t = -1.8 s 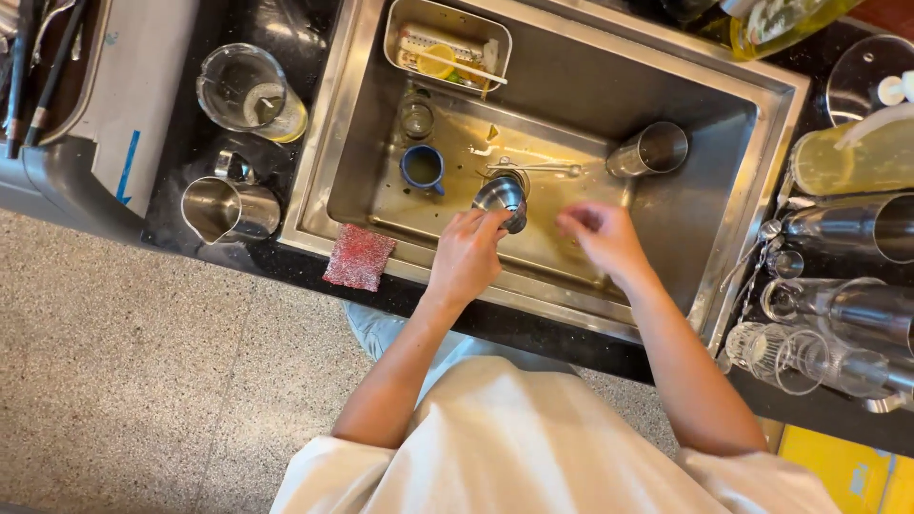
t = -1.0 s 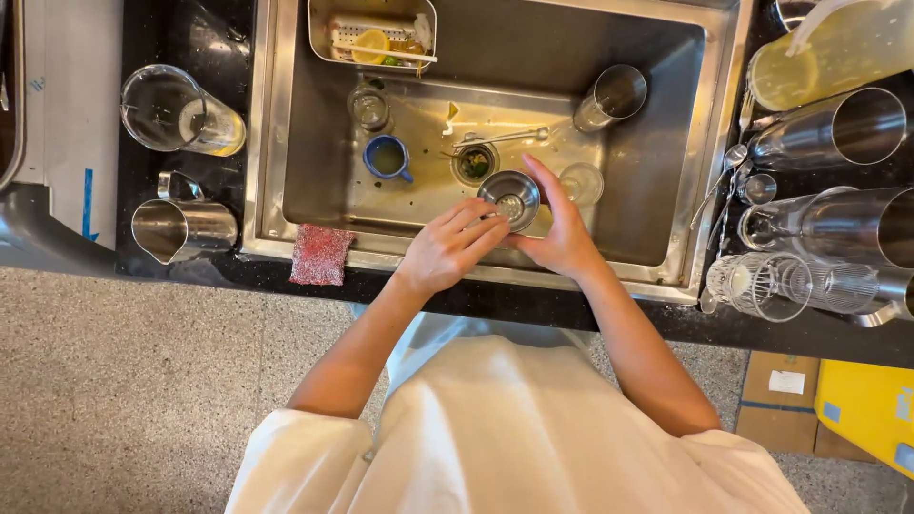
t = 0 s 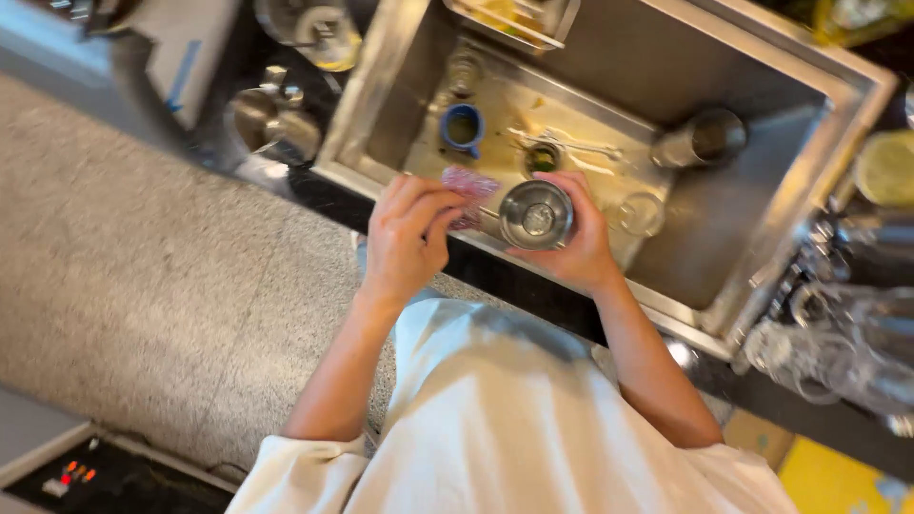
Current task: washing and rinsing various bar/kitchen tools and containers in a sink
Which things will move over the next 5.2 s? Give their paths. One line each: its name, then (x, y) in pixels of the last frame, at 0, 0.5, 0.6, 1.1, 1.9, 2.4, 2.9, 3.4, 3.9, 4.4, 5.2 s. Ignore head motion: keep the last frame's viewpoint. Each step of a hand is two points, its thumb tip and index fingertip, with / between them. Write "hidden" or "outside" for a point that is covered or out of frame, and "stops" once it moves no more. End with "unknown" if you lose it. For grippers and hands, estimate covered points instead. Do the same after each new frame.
steel cocktail shaker strainer top: (536, 216) (587, 243) (584, 235) (591, 245) (620, 212) (638, 203) (637, 196) (612, 254) (646, 180) (623, 216) (649, 184)
red scouring sponge: (467, 193) (571, 237) (569, 234) (589, 250) (597, 241) (640, 223) (648, 221) (616, 259) (662, 212) (652, 168) (613, 202)
left hand: (452, 209)/(456, 201) (591, 246)/(590, 240) (590, 238)/(587, 237) (541, 266)/(558, 268) (588, 244)/(600, 234) (640, 244)/(640, 231) (641, 246)/(645, 233) (575, 270)/(606, 249) (649, 224)/(667, 196) (639, 165)/(651, 161) (622, 156)/(637, 197)
right hand: (508, 253)/(537, 176) (568, 241)/(604, 209) (577, 241)/(610, 209) (578, 291)/(583, 201) (630, 252)/(645, 180) (685, 206)/(653, 224) (684, 205)/(659, 208) (631, 220)/(623, 238) (681, 187)/(653, 198) (640, 244)/(649, 232) (660, 210)/(663, 223)

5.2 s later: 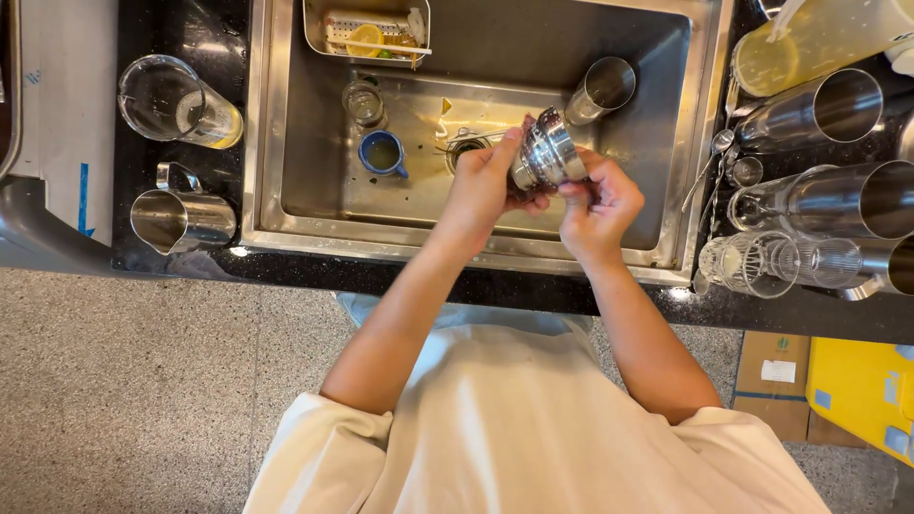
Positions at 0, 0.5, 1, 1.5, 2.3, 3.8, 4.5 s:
steel cocktail shaker strainer top: (547, 153) (554, 162) (539, 150) (556, 158) (558, 156) (846, 93) (855, 101)
red scouring sponge: (528, 178) (554, 146) (525, 133) (529, 160) (524, 154) (771, 149) (547, 169)
left hand: (515, 135)/(545, 167) (518, 178)/(549, 144) (513, 153)/(507, 110) (529, 184)/(528, 158) (496, 172)/(522, 151) (775, 179)/(824, 95) (567, 179)/(572, 140)
right hand: (564, 173)/(574, 184) (569, 148)/(553, 131) (568, 154)/(552, 142) (576, 166)/(569, 168) (581, 156)/(574, 161) (812, 135)/(836, 134) (577, 167)/(585, 165)

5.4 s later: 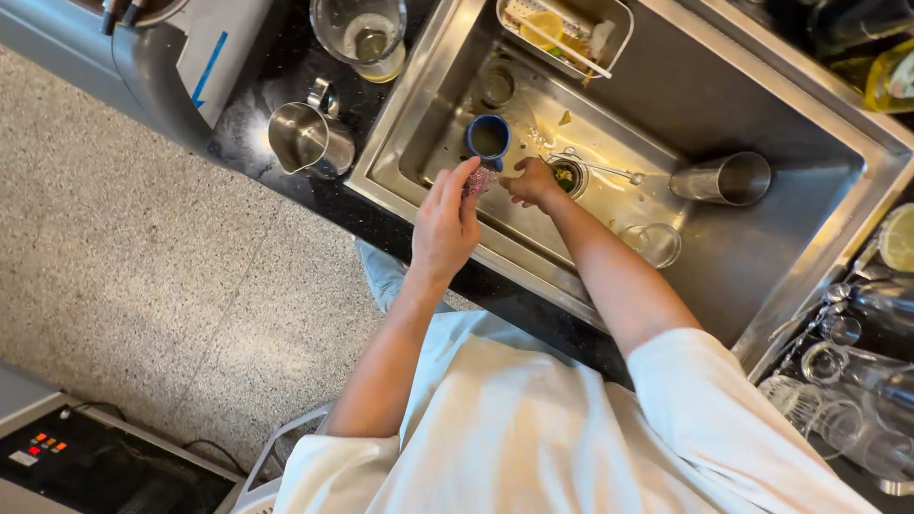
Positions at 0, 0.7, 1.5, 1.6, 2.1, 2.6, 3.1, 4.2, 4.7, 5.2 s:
red scouring sponge: (478, 183) (471, 176) (469, 179) (479, 176) (569, 224) (672, 279) hidden hidden (659, 267) (657, 290)
blue mug with white clouds: (488, 138) (482, 138) (584, 171) (597, 175) (668, 262) (661, 273) (628, 257) (673, 269) (668, 274) (681, 284)
left hand: (470, 191)/(472, 159) (463, 185)/(466, 154) (461, 173)/(458, 146) (471, 172)/(472, 151) (637, 302)/(677, 280) (643, 278)/(671, 268) (587, 283)/(592, 278) (606, 311)/(682, 277) (607, 304)/(679, 287) (599, 314)/(634, 288)
right hand: (500, 181)/(514, 169) (477, 167)/(479, 169) (590, 193)/(587, 202) (606, 208)/(606, 211) (649, 291)/(677, 301) (622, 299)/(665, 309) (603, 287)/(646, 301) (640, 298)/(679, 310) (636, 299)/(675, 316) (640, 308)/(683, 323)

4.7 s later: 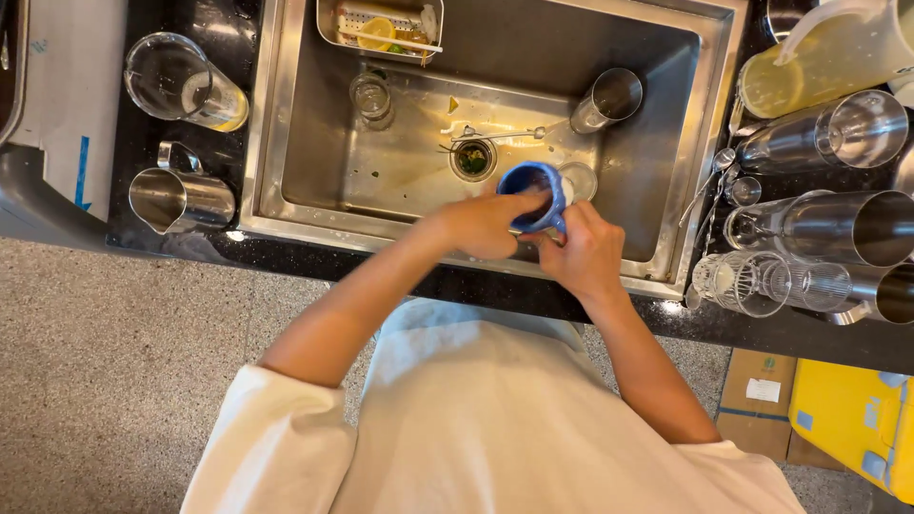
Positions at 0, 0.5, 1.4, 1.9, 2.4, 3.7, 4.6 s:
red scouring sponge: (537, 197) (546, 219) (545, 242) (531, 241) (537, 201) (513, 174) (539, 156)
blue mug with white clouds: (533, 197) (547, 201) (547, 203) (569, 236) (592, 219) (551, 202) (571, 157)
left hand: (505, 248)/(564, 208) (503, 259)/(529, 226) (532, 250)/(541, 227) (505, 252)/(535, 240) (536, 225)/(547, 214) (506, 195)/(505, 208) (529, 181)/(520, 123)
right hand: (525, 233)/(562, 234) (533, 239)/(573, 238) (567, 241)/(593, 246) (611, 211)/(598, 222) (564, 206)/(522, 229) (573, 212)/(543, 213) (603, 174)/(571, 152)

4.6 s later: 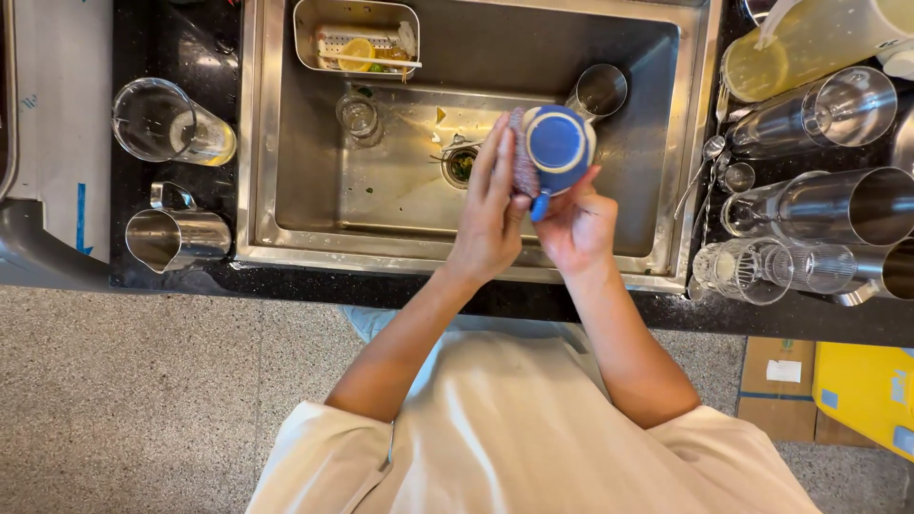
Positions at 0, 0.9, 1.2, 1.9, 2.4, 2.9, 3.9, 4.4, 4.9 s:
red scouring sponge: (521, 154) (502, 160) (513, 181) (503, 184) (510, 167) (517, 138) (511, 182) (517, 146) (555, 198)
blue mug with white clouds: (557, 148) (535, 156) (540, 164) (559, 151) (547, 185) (551, 174) (543, 175) (544, 168) (566, 163)
left hand: (515, 180)/(499, 122) (496, 192)/(484, 136) (501, 205)/(507, 167) (513, 190)/(510, 189) (503, 182)/(497, 182) (514, 145)/(524, 159) (530, 204)/(500, 132) (535, 156)/(518, 107) (563, 235)/(544, 158)
right hand: (592, 163)/(557, 143) (572, 164)/(547, 147) (573, 165)/(551, 145) (556, 188)/(560, 157) (551, 210)/(569, 119) (583, 157)/(543, 148) (580, 170)/(552, 137) (566, 191)/(547, 152) (580, 183)/(557, 153)

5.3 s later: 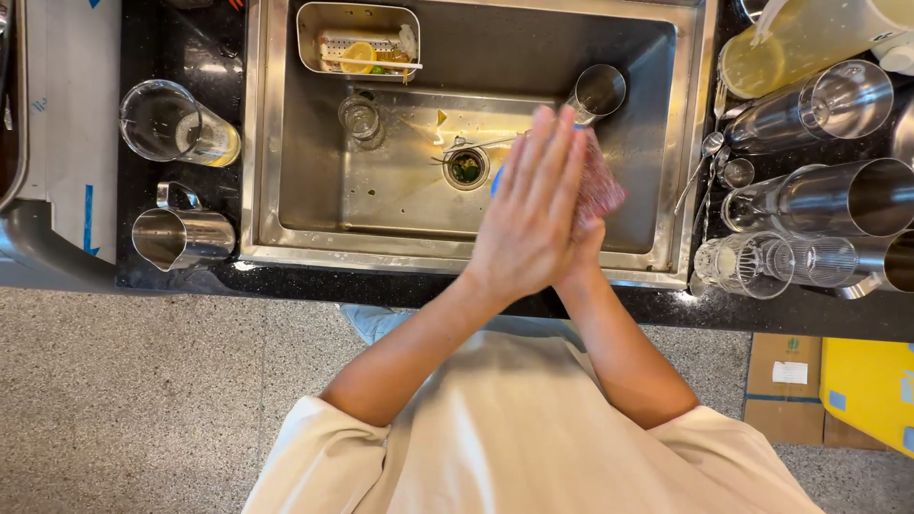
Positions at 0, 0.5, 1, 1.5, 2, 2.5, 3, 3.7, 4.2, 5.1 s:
red scouring sponge: (597, 183) (540, 174) (572, 199) (476, 163) (537, 205) (584, 212) (455, 248) (294, 293) (267, 294) (243, 252)
blue mug with white clouds: (550, 164) (587, 158) (574, 171) (574, 216) (597, 245) (635, 239) (426, 193) (275, 227) (242, 230) (194, 203)
steel milk pitcher: (181, 237) (181, 237) (181, 237) (181, 237) (181, 237) (181, 237) (181, 237) (181, 237) (181, 237) (115, 228)
left hand: (587, 208)/(558, 125) (559, 184)/(543, 138) (551, 217)/(563, 189) (474, 169)/(477, 155) (564, 210)/(584, 173) (599, 221)/(607, 212) (395, 232)/(400, 232) (280, 272)/(290, 270) (243, 275)/(252, 273) (211, 243)/(216, 242)
right hand: (585, 204)/(561, 143) (630, 167)/(575, 131) (619, 170)/(568, 165) (629, 191)/(539, 197) (651, 205)/(558, 218) (667, 203)/(601, 220) (460, 153)/(414, 188) (307, 192)/(293, 216) (268, 202)/(267, 226) (252, 214)/(233, 190)

